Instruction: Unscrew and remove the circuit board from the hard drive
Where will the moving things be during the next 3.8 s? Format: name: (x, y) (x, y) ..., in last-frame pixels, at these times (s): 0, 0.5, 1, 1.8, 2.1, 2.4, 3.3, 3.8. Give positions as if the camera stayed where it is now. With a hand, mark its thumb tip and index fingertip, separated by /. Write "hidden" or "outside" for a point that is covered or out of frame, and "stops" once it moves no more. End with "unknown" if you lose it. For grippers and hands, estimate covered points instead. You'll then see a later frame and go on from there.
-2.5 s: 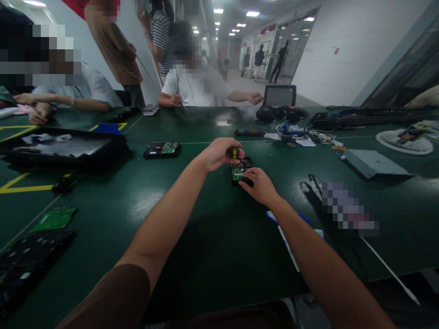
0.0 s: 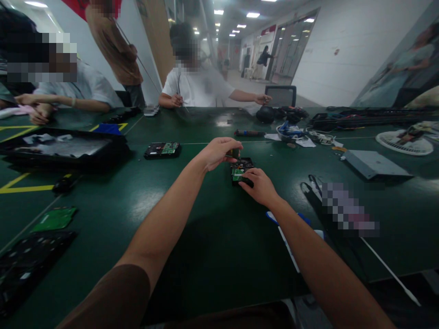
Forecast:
left hand: (241, 144)/(241, 148) (242, 142)/(242, 148) (240, 140)/(242, 149) (241, 138)/(241, 147) (237, 137)/(239, 147) (239, 134)/(239, 146) (243, 141)/(245, 151) (240, 145)/(240, 151)

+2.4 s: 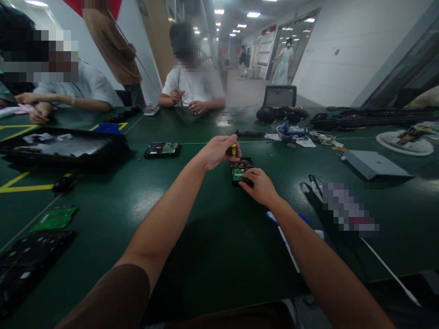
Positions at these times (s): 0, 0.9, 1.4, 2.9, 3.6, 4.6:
left hand: (240, 134)/(239, 146) (243, 141)/(246, 151) (241, 145)/(241, 151) stops

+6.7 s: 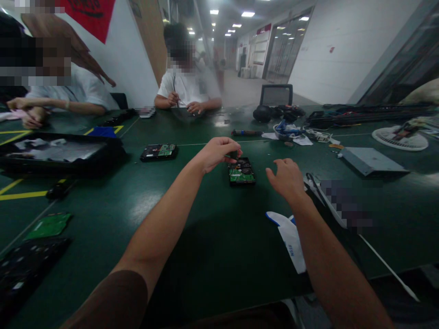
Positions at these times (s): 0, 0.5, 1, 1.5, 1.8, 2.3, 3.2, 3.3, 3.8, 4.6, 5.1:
right hand: (268, 168)/(273, 162) (244, 178)/(242, 174) (243, 182)/(243, 180) stops

